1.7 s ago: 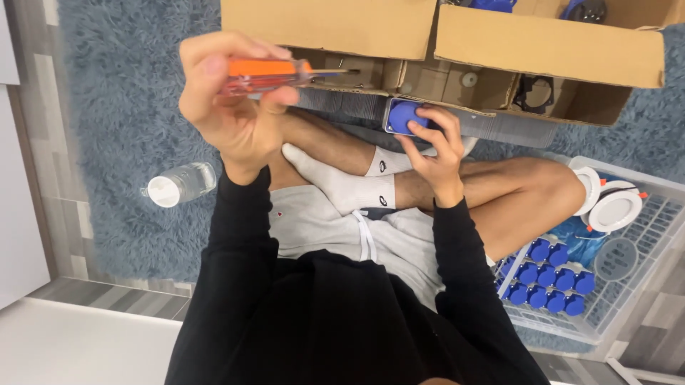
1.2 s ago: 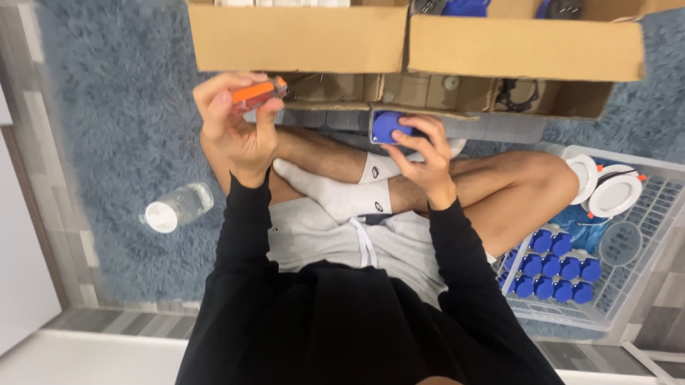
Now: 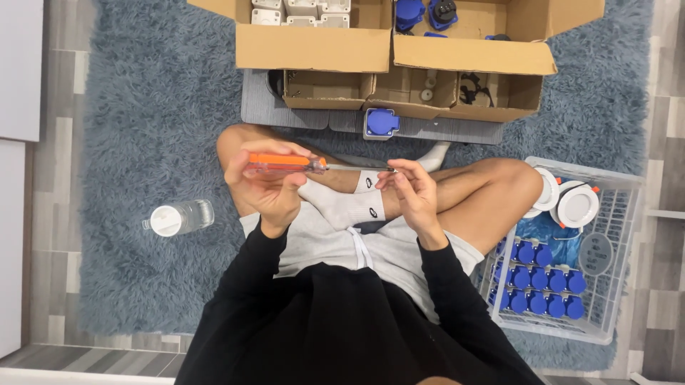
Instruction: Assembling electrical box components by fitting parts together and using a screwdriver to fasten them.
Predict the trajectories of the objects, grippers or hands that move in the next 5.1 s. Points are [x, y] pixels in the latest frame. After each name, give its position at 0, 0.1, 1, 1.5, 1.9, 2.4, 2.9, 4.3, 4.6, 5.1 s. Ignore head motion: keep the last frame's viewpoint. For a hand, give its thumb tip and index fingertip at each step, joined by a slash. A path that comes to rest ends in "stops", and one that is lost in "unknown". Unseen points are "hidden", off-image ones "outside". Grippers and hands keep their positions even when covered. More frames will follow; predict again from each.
orange-handled screwdriver: [308, 164] [309, 163] [313, 164] [300, 145] [260, 119] [276, 96] [302, 92] [371, 75] [373, 71] [376, 72]
small metal screw: [392, 169] [391, 169] [391, 171] [379, 157] [334, 124] [335, 112] [348, 115] hidden hidden hidden
left hand: [303, 175]/[241, 146] [302, 175]/[240, 145] [307, 173]/[248, 145] [302, 150]/[232, 119] [262, 118]/[185, 94] [290, 105]/[228, 67] [319, 100]/[275, 63] [371, 67]/[385, 37] [383, 76]/[386, 39] [382, 78]/[389, 40]
right hand: [400, 174]/[391, 160] [398, 175]/[392, 164] [398, 176]/[398, 167] [380, 160]/[380, 145] [356, 143]/[359, 130] [366, 139]/[367, 135] [368, 138]/[375, 143] [372, 139]/[381, 146] stops

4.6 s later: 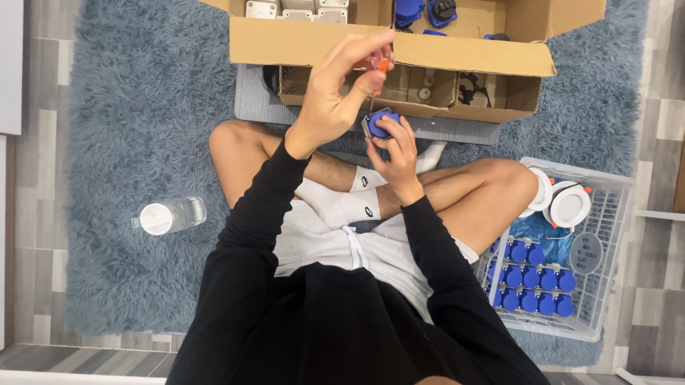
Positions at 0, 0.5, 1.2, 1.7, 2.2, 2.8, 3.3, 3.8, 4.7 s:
left hand: [387, 76]/[392, 38] [386, 78]/[396, 39] [401, 94]/[399, 45] [401, 93]/[399, 47] [400, 92]/[403, 56] [397, 92]/[402, 53] [398, 91]/[401, 53] [394, 92]/[400, 57] [399, 100]/[399, 62]

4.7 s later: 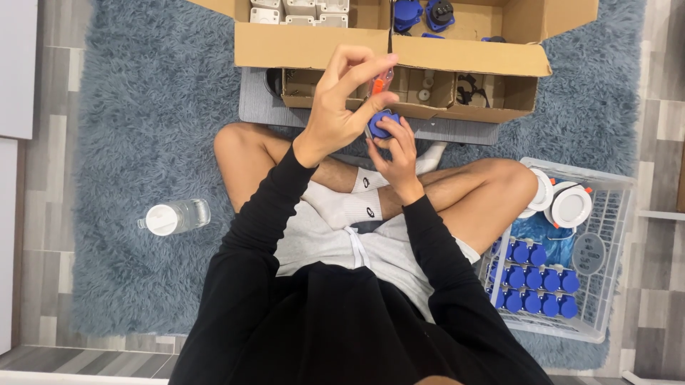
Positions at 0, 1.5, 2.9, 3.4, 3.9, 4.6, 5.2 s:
orange-handled screwdriver: [380, 83] [373, 82] [368, 78] [366, 80] [373, 80] [375, 86] [373, 86]
left hand: [396, 99]/[396, 62] [395, 95]/[389, 54] [374, 85]/[375, 45] [369, 82]/[374, 46] [384, 91]/[384, 53] [376, 88]/[390, 57] [373, 87]/[384, 52]

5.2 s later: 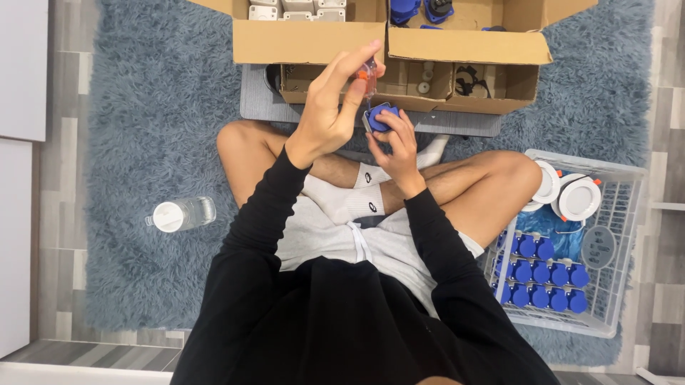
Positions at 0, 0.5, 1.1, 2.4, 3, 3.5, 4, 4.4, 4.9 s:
orange-handled screwdriver: [367, 80] [353, 68] [355, 158] [363, 183] hidden hidden hidden hidden [371, 157]
white socket box with blue cap: [382, 119] [382, 119] [381, 120] [390, 156] [377, 176] [377, 181] stops
left hand: [368, 81]/[377, 45] [365, 78]/[351, 24] [356, 168]/[364, 146] [362, 177]/[366, 162] [371, 185]/[366, 152] [359, 174]/[373, 161] [372, 200]/[375, 167] [373, 196]/[375, 163] [369, 186]/[378, 169]
right hand: [370, 134]/[379, 142] [370, 135]/[378, 141] [376, 131]/[383, 133] [385, 169]/[411, 135] [386, 183]/[395, 154] [381, 196]/[392, 165] [393, 185]/[392, 160] [378, 202]/[385, 162] [377, 204]/[387, 165]

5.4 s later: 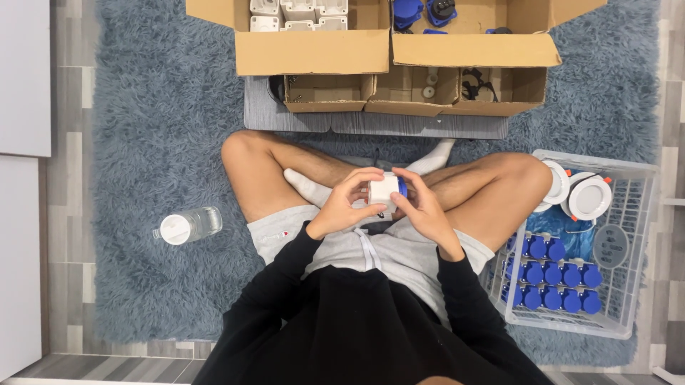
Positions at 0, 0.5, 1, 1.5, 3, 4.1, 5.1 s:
left hand: [384, 209]/[383, 177] [383, 207]/[378, 166] [368, 186]/[382, 176] [384, 215]/[382, 174] [380, 207]/[378, 171] [373, 195]/[376, 170] [383, 220]/[379, 178]
right hand: [392, 195]/[393, 170] [383, 208]/[392, 167] [383, 214]/[387, 177] [395, 196]/[395, 169] [381, 213]/[388, 177] [382, 214]/[390, 175] [385, 208]/[391, 174]

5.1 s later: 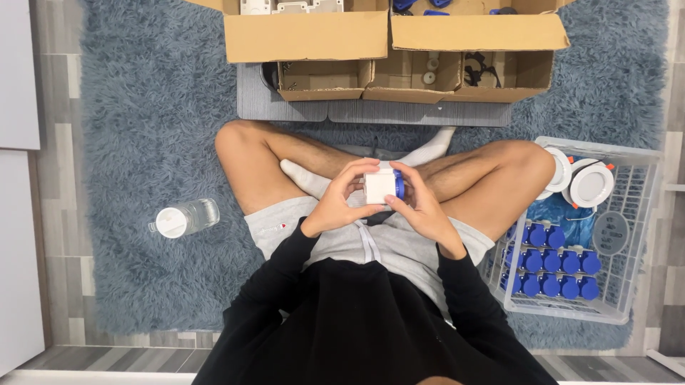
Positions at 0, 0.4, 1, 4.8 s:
left hand: [383, 210]/[379, 168] [375, 194]/[378, 164] [384, 215]/[384, 170] outside
right hand: [385, 198]/[391, 162] [381, 209]/[391, 170] [390, 201]/[396, 158] [462, 154]/[478, 144]

